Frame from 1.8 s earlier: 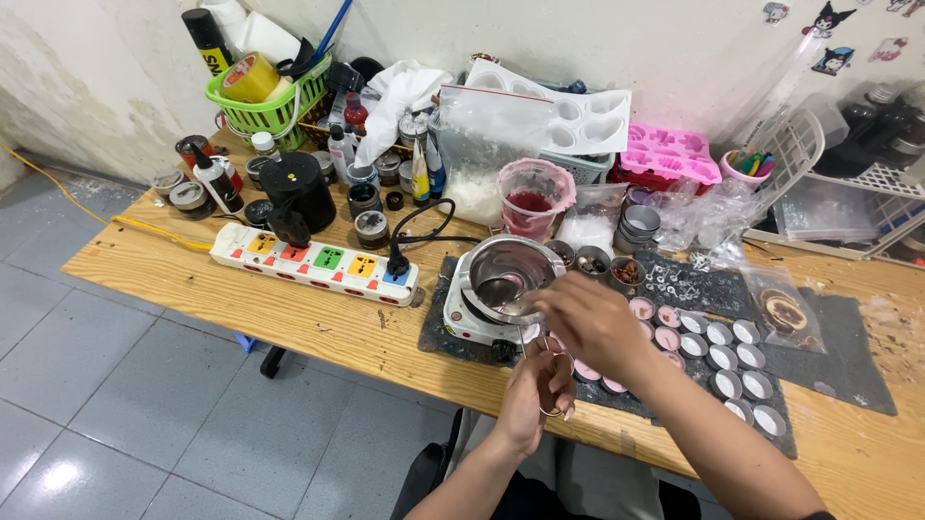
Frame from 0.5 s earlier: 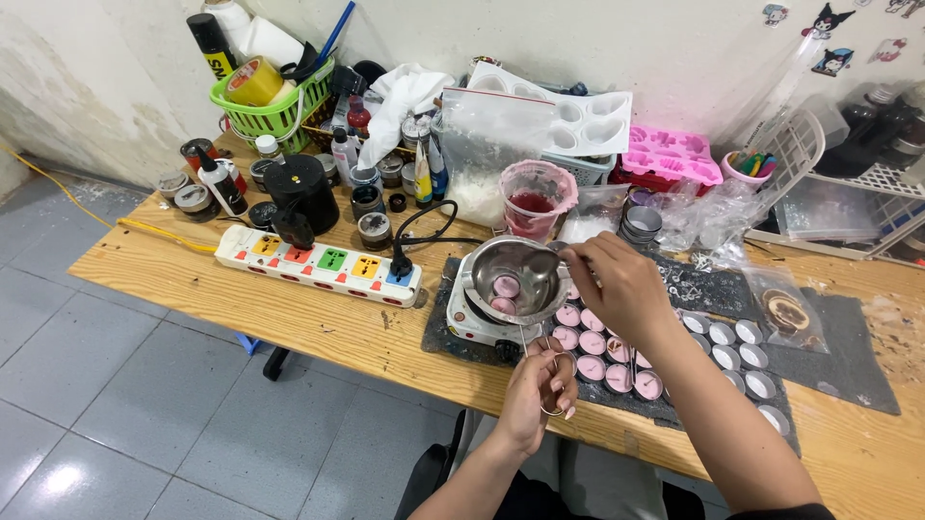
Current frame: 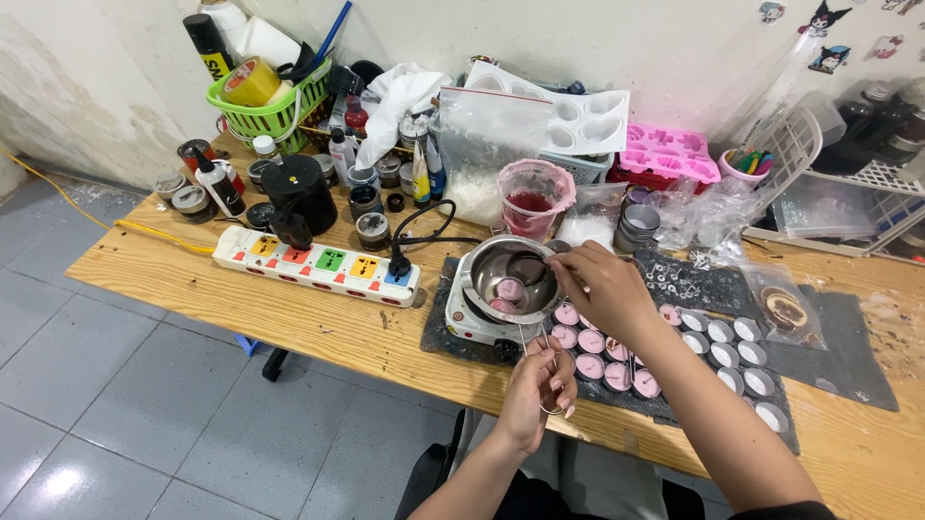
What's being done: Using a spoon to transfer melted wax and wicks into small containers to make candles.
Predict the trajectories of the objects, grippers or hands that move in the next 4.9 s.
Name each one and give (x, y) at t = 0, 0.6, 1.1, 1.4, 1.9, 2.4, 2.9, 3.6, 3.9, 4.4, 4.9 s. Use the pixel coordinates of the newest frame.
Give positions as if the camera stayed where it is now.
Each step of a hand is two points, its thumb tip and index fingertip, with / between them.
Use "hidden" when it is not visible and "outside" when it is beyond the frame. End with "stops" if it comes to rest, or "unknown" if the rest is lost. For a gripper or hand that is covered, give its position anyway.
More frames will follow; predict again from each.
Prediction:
black long-handled spoon: (543, 264) (554, 277) (554, 279) (551, 284) (549, 281) (572, 305) (773, 343) (747, 318) stops
metal tweezers: (632, 365) (632, 365) (632, 365) (632, 365) (632, 365) (632, 365) (632, 365) (632, 365) (632, 365) (658, 330) (624, 294)
right hand: (555, 271)/(553, 263) (594, 277)/(593, 258) (618, 328)/(632, 318) (570, 274)/(561, 263) (569, 305)/(560, 289) (592, 341)/(580, 322) (786, 363)/(778, 350) (792, 368)/(797, 355) (666, 366)/(679, 369) (648, 345)/(659, 354) (629, 298)/(606, 281)

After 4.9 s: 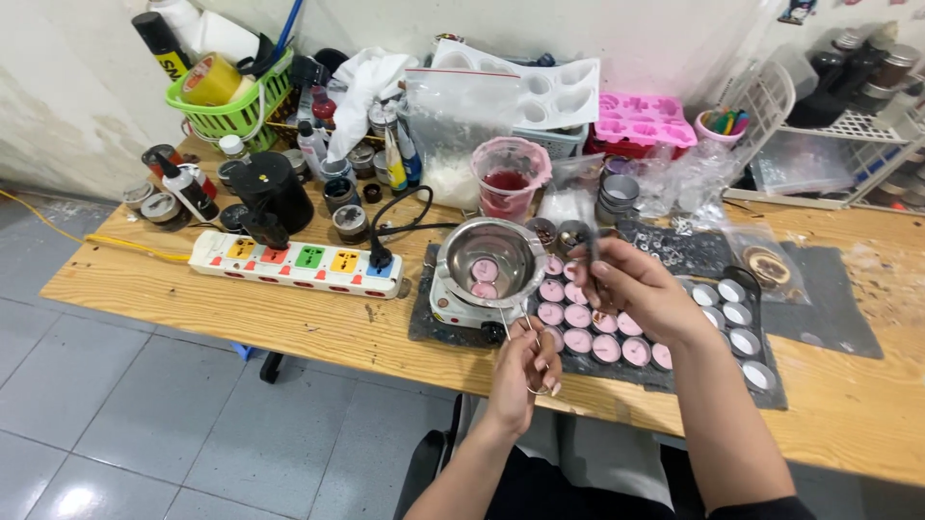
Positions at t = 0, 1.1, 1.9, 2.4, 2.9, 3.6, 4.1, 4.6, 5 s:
metal tweezers: (590, 263) (515, 245) (487, 245) (523, 249) (524, 248) (500, 252) (497, 255) (501, 248) (512, 237)
pink tealight in metal cup: (484, 270) (494, 256) (464, 268) (462, 264) (462, 264) (462, 264) (489, 261) (498, 266) (499, 266)
right hand: (599, 267)/(576, 252) (527, 254)/(540, 255) (515, 249)/(512, 247) (544, 260)/(547, 256) (540, 264)/(546, 258) (508, 284)/(520, 277) (507, 269)/(518, 262) (509, 255)/(520, 256) (545, 245)/(538, 241)

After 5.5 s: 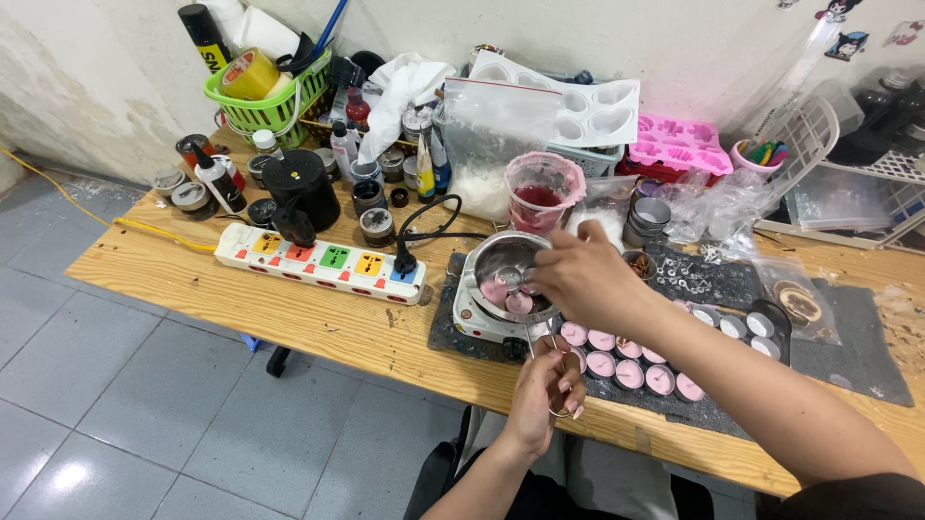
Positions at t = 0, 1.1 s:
metal tweezers: (532, 274) (592, 299)
pink tealight in metal cup: (510, 279) (553, 297)
right hand: (541, 290)/(543, 284) (614, 313)/(612, 308)

